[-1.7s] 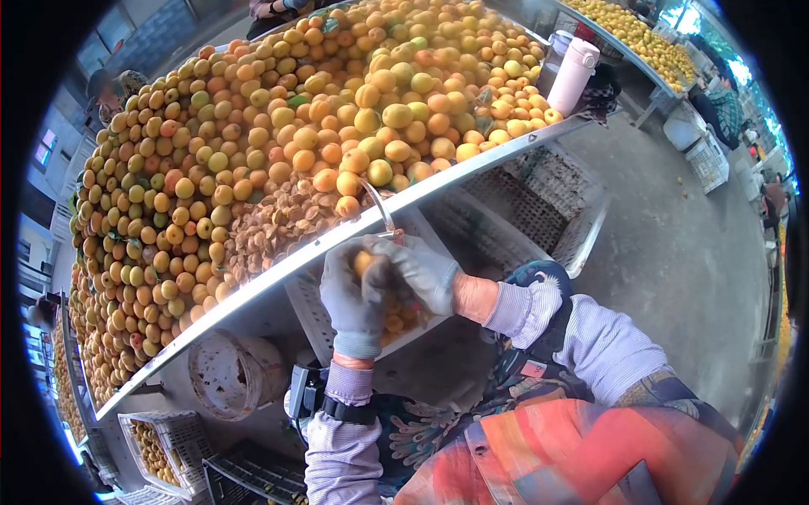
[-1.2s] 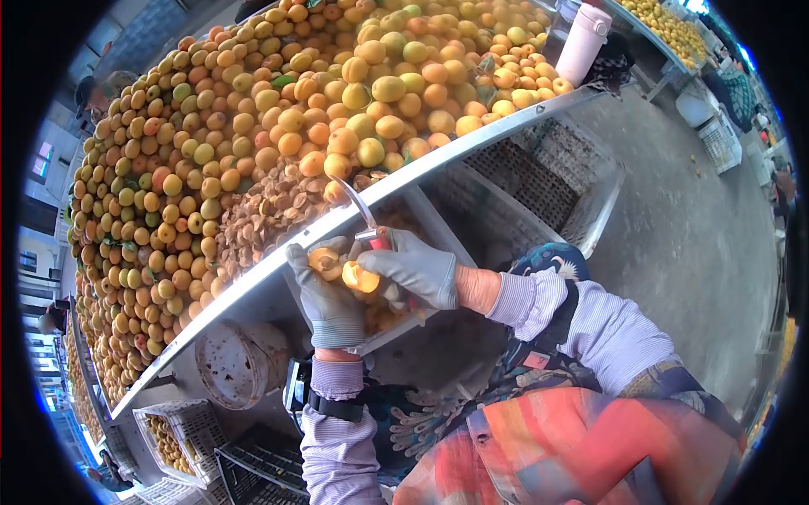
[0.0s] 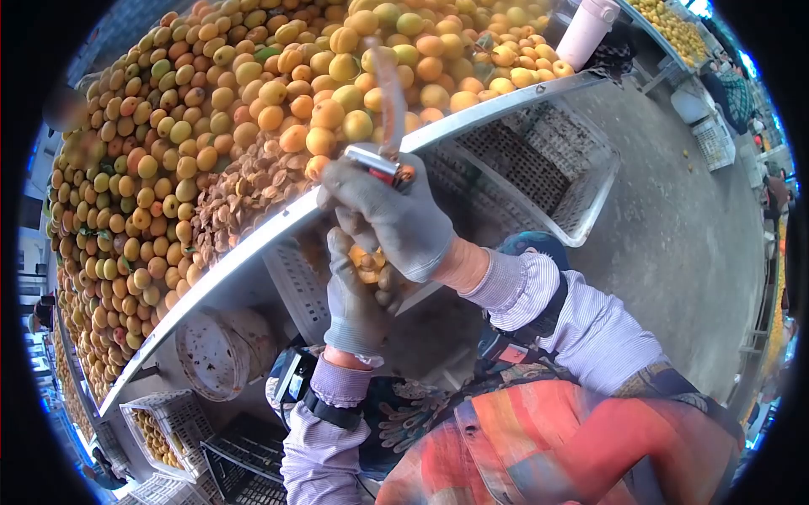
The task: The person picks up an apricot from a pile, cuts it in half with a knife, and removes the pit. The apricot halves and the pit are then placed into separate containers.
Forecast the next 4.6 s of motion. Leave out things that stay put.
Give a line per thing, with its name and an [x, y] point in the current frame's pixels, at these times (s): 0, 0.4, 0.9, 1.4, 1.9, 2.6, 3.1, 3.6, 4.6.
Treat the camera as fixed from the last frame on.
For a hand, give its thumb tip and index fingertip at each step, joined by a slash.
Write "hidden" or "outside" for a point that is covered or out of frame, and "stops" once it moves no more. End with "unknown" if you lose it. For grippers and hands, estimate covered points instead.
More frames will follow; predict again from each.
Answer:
red-handled curved knife: [389, 162] [396, 150] [425, 120] [481, 99] [433, 133] [357, 246] [363, 242] [366, 231] [381, 231]
yellow-orange apricot: [367, 261] [362, 264] [352, 246] hidden hidden hidden hidden hidden hidden
orange apricot: hidden hidden hidden hidden hidden hidden [135, 263] [320, 219] [350, 235]
left hand: [323, 238]/[371, 252] [318, 241]/[368, 255] [358, 242]/[369, 233] [189, 173]/[187, 169] [260, 248]/[245, 227] [165, 270]/[144, 259] [166, 255]/[140, 254] [340, 234]/[304, 191] [363, 257]/[346, 211]
right hand: [334, 166]/[328, 199] [361, 143]/[358, 169] [395, 110]/[380, 139] [453, 84]/[438, 104] [398, 150]/[398, 174] [347, 269]/[366, 270] [354, 265]/[376, 267] [359, 255]/[377, 259] [378, 259]/[384, 257]

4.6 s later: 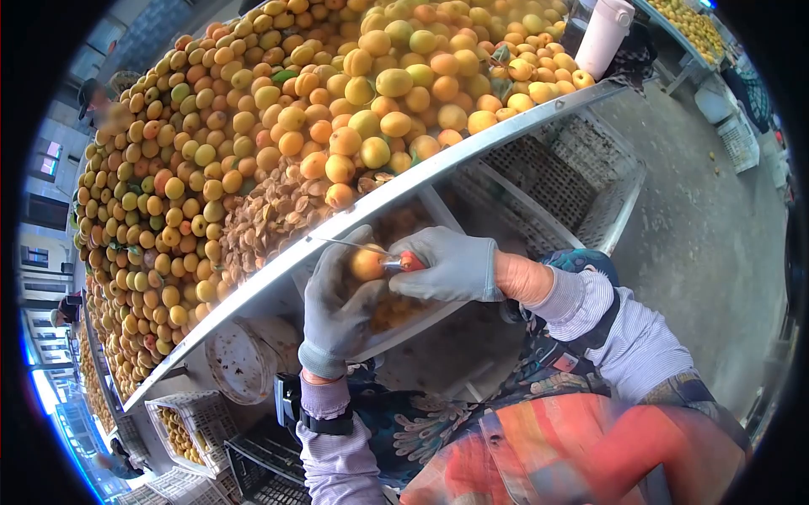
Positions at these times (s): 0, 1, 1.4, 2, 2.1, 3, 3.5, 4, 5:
red-handled curved knife: [397, 261] [413, 274] [404, 259] [405, 253] [407, 261] [413, 253] [415, 252] [413, 258] [410, 261]
orange apricot: [368, 264] [411, 285] [392, 268] [359, 255] [362, 254] [373, 255] stops
left hand: [379, 286]/[364, 240] [426, 303]/[405, 264] [406, 275]/[385, 249] [370, 265]/[351, 232] [376, 266]/[356, 234] [388, 271]/[370, 240] [394, 273]/[378, 233] [393, 272]/[367, 241] [393, 274]/[366, 240]
right hand: [393, 288]/[400, 285] [412, 293]/[411, 289] [407, 269]/[409, 262] [399, 271]/[408, 266] [401, 280]/[410, 273] [405, 274]/[410, 268] [409, 270]/[409, 267] [407, 267]/[410, 273] [408, 270]/[412, 273]

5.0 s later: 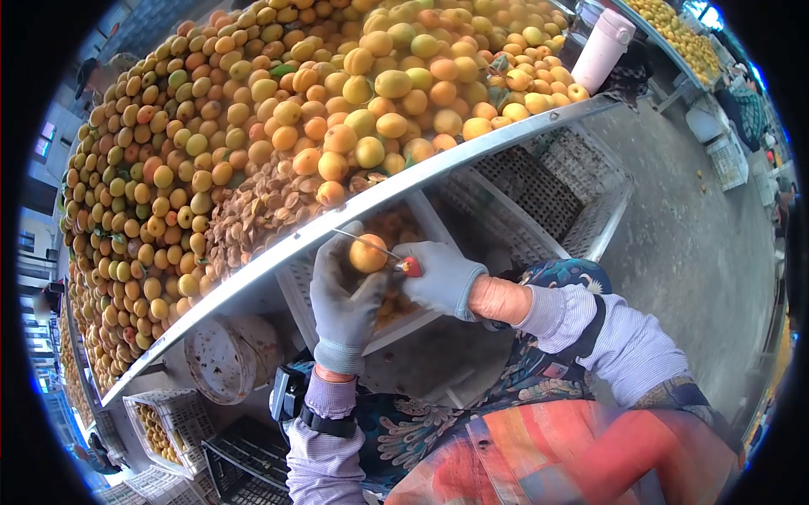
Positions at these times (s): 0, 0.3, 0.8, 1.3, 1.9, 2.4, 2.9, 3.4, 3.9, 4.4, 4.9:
red-handled curved knife: [399, 263] [404, 269] [394, 267] [387, 271] [385, 268] [380, 266] [380, 272] [381, 287] [376, 277] [379, 266] [375, 269]
orange apricot: [368, 252] [374, 258] [373, 253] [363, 249] [363, 247] [360, 248] [357, 255] [368, 263] [354, 256] [359, 250] [351, 251]
left hand: [383, 275]/[357, 239] [394, 277]/[365, 241] [388, 264]/[368, 235] [363, 249]/[366, 232] [375, 252]/[366, 233] [369, 245]/[364, 239] [368, 245]/[369, 255] [370, 263]/[375, 261] [337, 242]/[361, 248] [354, 250]/[367, 249] [355, 248]/[358, 242]
right hand: [398, 272]/[401, 275] [389, 284]/[394, 278] [383, 279]/[385, 276] [377, 281]/[377, 272] [375, 282]/[374, 277] [373, 285]/[371, 282] [366, 291]/[368, 296] [369, 321]/[373, 331] [365, 288]/[367, 285] [375, 284]/[376, 279] [369, 283]/[371, 282]

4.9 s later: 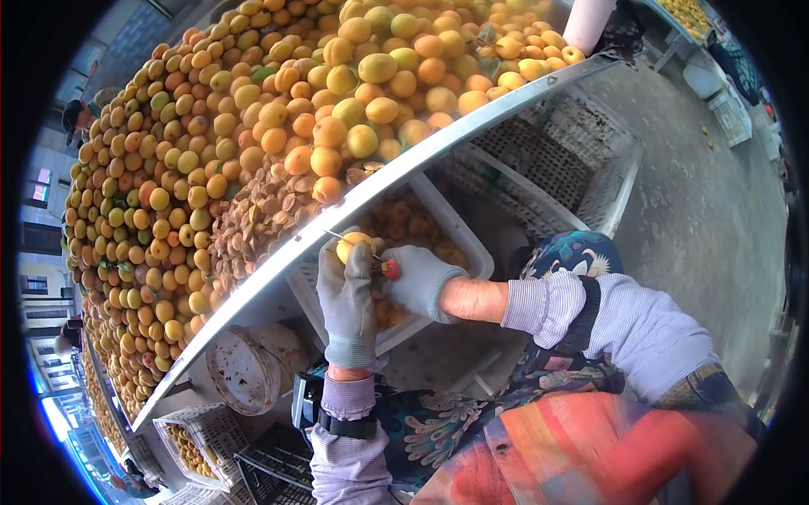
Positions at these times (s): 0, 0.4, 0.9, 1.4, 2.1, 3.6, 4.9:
red-handled curved knife: [383, 263] [382, 262] [382, 268] [377, 277] [389, 226] [391, 210] [385, 227]
orange apricot: [354, 247] [358, 245] [353, 251] [354, 256] [378, 270] [368, 262] hidden
left hand: [356, 243]/[361, 237] [351, 242]/[365, 243] [357, 242]/[366, 244] [347, 248]/[366, 255] [410, 274]/[365, 247] [376, 266]/[350, 240] [401, 289]/[380, 270]
right hand: [379, 278]/[382, 276] [382, 278]/[379, 273] [375, 284]/[374, 278] [382, 322]/[385, 331] [367, 239]/[363, 255] [364, 231]/[359, 239] [364, 257]/[362, 259]

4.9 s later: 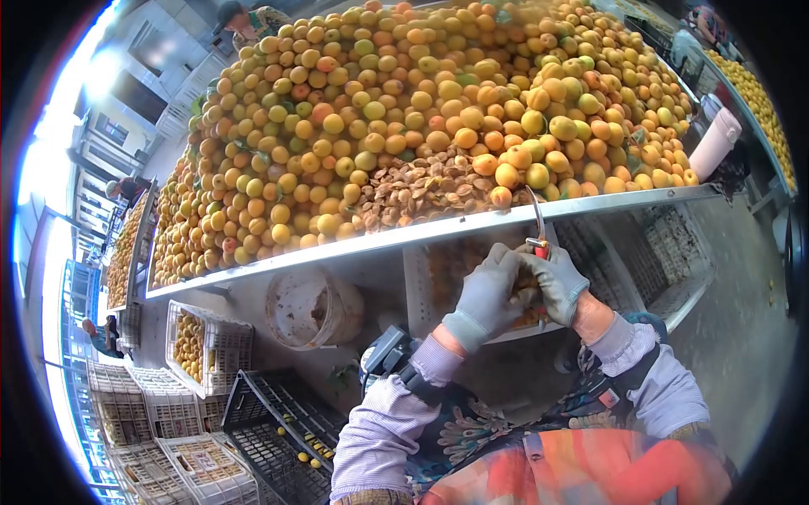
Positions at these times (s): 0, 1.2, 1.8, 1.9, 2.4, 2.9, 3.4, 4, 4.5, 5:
red-handled curved knife: [541, 242] [551, 229] [547, 233] [545, 234] [534, 246] [524, 257] [527, 242] [526, 247] [519, 268] [516, 269]
yellow apricot: hidden hidden hidden hidden [310, 161] [322, 168] [497, 215] [507, 223] [519, 242] [523, 238]
left hand: [529, 291]/[524, 269] [362, 236]/[360, 237] [315, 207]/[313, 202] [310, 206]/[308, 198] [315, 171]/[302, 151] [323, 173]/[312, 160] [496, 228]/[488, 193] [510, 237]/[502, 202] [524, 258]/[516, 225] [532, 249]/[520, 224]
right hand: [516, 256]/[513, 256] [525, 241]/[519, 241] [524, 244]/[519, 247] [523, 247]/[518, 250] [513, 258]/[510, 261] [508, 265]/[508, 264] [514, 248]/[512, 268] [519, 262]/[512, 264] [505, 279]/[504, 278] [502, 280]/[499, 280]

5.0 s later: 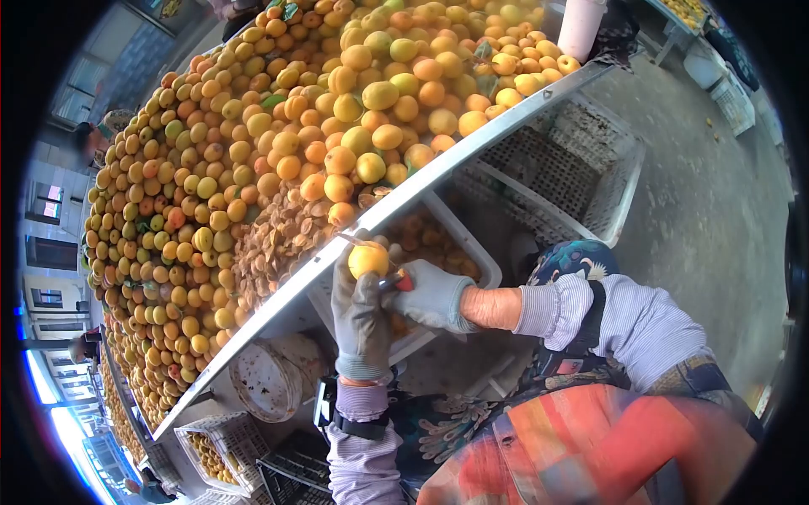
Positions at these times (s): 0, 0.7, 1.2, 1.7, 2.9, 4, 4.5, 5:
red-handled curved knife: [397, 276] [401, 273] [419, 263] [398, 274] [415, 228] [355, 237] [351, 244] [330, 279]
yellow apricot: [368, 260] [363, 261] [372, 258] [359, 262] [376, 280] [337, 275] hidden hidden
left hand: [375, 275]/[364, 240] [370, 266]/[361, 236] [383, 261]/[376, 236] [362, 263]/[348, 243] [395, 290]/[363, 257] [336, 270]/[332, 252] [325, 284]/[332, 265] [308, 288]/[331, 259]
right hand: [386, 298]/[387, 296] [392, 296]/[395, 295] [402, 291]/[407, 291] [382, 300]/[385, 300] [382, 235]/[385, 247] [325, 248]/[334, 267] [323, 252]/[335, 263] [309, 285]/[333, 271]

